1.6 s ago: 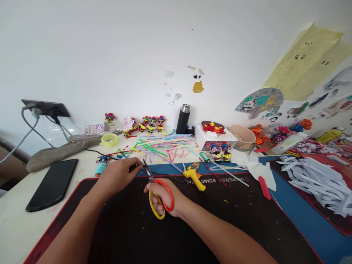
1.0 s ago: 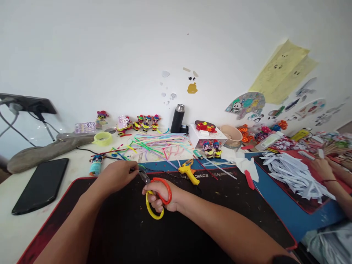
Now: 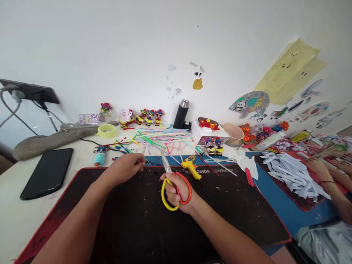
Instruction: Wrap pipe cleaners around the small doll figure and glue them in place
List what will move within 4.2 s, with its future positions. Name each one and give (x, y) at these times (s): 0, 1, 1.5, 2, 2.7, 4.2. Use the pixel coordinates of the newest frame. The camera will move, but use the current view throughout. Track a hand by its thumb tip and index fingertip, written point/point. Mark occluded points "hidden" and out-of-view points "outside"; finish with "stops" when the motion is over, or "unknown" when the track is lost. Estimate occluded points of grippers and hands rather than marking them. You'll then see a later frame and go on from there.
red and yellow scissors: (171, 180) (169, 178) (170, 176) (171, 175) (167, 162) (170, 160)
black pipe cleaner: (144, 162) (148, 157) (152, 164) (155, 171) (152, 158) (158, 161)
left hand: (143, 164)/(142, 168) (149, 157)/(148, 159) (151, 164)/(151, 165) (155, 173)/(157, 172) (155, 158)/(152, 159) (157, 160)/(156, 160)
right hand: (166, 173)/(161, 179) (165, 172)/(158, 180) (164, 174)/(160, 178) (165, 172)/(161, 175) (160, 159)/(161, 165) (163, 158)/(163, 160)

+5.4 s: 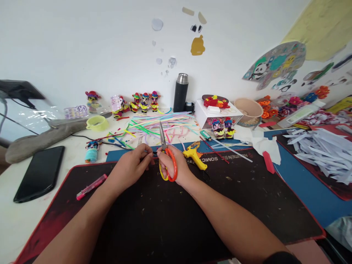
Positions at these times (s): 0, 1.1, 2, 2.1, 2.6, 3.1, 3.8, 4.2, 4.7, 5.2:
red and yellow scissors: (166, 152) (167, 151) (165, 153) (166, 153) (167, 152) (166, 153) (166, 153) (169, 152) (165, 156) (162, 159)
black pipe cleaner: (154, 154) (155, 153) (155, 155) (155, 155) (156, 155) (155, 155) (155, 156) (156, 155) (144, 146) (144, 147)
left hand: (154, 154)/(151, 157) (154, 153)/(153, 155) (156, 153)/(154, 157) (156, 153)/(154, 157) (157, 156)/(155, 157) (155, 157)/(154, 159) (157, 157)/(153, 161) (156, 157)/(154, 160) (144, 147)/(141, 150) (144, 148)/(142, 150)
right hand: (156, 151)/(158, 153) (157, 149)/(159, 151) (153, 152)/(157, 154) (154, 152)/(157, 154) (155, 153)/(159, 154) (153, 153)/(158, 155) (154, 153)/(157, 155) (156, 152)/(160, 153) (153, 156)/(157, 158) (151, 159)/(154, 160)

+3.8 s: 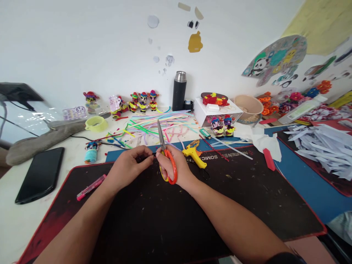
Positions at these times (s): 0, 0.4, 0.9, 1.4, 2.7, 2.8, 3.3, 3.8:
red and yellow scissors: (164, 153) (167, 151) (164, 155) (161, 158) (157, 169) (156, 169) (152, 170) (153, 170)
black pipe cleaner: (154, 155) (155, 155) (142, 146) (142, 146) (139, 144) (139, 143) (139, 144) (139, 149)
left hand: (156, 157)/(152, 160) (155, 157)/(153, 160) (143, 147)/(140, 150) (142, 148)/(141, 150) (139, 146)/(138, 147) (138, 145)/(137, 146) (140, 147)/(140, 149) (140, 148)/(143, 150)
right hand: (152, 153)/(156, 154) (155, 151)/(159, 152) (152, 156)/(156, 157) (150, 158)/(153, 160) (152, 165)/(145, 170) (150, 162)/(146, 169) (138, 165)/(142, 171) (140, 165)/(143, 171)

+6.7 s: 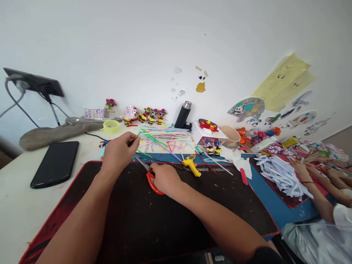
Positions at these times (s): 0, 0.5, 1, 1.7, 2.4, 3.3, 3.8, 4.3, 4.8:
red and yellow scissors: (151, 174) (152, 173) (171, 159) (171, 159) stops
black pipe cleaner: (136, 139) (139, 140) (152, 151) (163, 160) (164, 158) (165, 155) (165, 155) (165, 158) (165, 160)
left hand: (138, 140)/(138, 141) (141, 141)/(140, 143) (154, 150)/(152, 153) (164, 162)/(163, 161) (163, 156)/(162, 157) (167, 154)/(163, 157) (169, 154)/(164, 158) (166, 158)/(163, 161) (165, 161)/(163, 163)
right hand: (150, 176)/(151, 170) (151, 176)/(148, 169) (160, 160)/(164, 162) (163, 160)/(164, 161) (168, 156)/(164, 157) (168, 153)/(167, 156) (166, 155)/(167, 157) (167, 157)/(167, 158) (165, 158)/(167, 160)

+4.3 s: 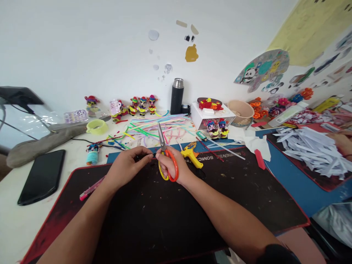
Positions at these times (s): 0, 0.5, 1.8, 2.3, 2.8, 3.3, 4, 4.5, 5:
red and yellow scissors: (166, 153) (165, 154) (166, 154) (161, 166) (156, 167) (158, 169) (152, 173) stops
black pipe cleaner: (154, 155) (154, 157) (152, 158) (141, 148) (139, 147) (139, 147) (139, 147) (139, 152) (138, 154)
left hand: (154, 156)/(153, 158) (153, 158)/(153, 160) (151, 158)/(149, 162) (142, 150)/(141, 151) (138, 150)/(138, 152) (138, 148)/(137, 150) (138, 149)/(139, 151) (138, 151)/(142, 153) (139, 151)/(143, 153)
right hand: (154, 154)/(157, 155) (152, 155)/(157, 157) (156, 155)/(159, 156) (149, 169)/(154, 169) (143, 171)/(148, 171) (151, 163)/(147, 171) (141, 166)/(143, 175) stops

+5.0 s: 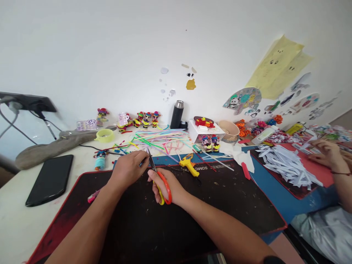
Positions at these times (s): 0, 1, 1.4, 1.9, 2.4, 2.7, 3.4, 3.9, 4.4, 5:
red and yellow scissors: (157, 176) (158, 177) (157, 182) (168, 177) (171, 172) (169, 157) (167, 161) (156, 191) (154, 196) (159, 203)
black pipe cleaner: (145, 161) (147, 159) (148, 162) (144, 159) (147, 162) (152, 165) (141, 151) (131, 143) (128, 142) (124, 140)
left hand: (147, 158)/(148, 160) (147, 160)/(148, 162) (147, 163)/(147, 166) (143, 159)/(143, 161) (146, 161)/(145, 163) (152, 164)/(151, 164) (142, 151)/(140, 153) (132, 145)/(131, 142) (129, 143)/(128, 140) (124, 141)/(123, 137)
right hand: (148, 170)/(149, 180) (145, 173)/(152, 182) (144, 178)/(150, 187) (162, 170)/(159, 181) (165, 168)/(163, 177) (162, 152)/(161, 160) (158, 161)/(160, 166) (148, 202)/(155, 188) (158, 203)/(156, 194) (117, 185)/(122, 182)

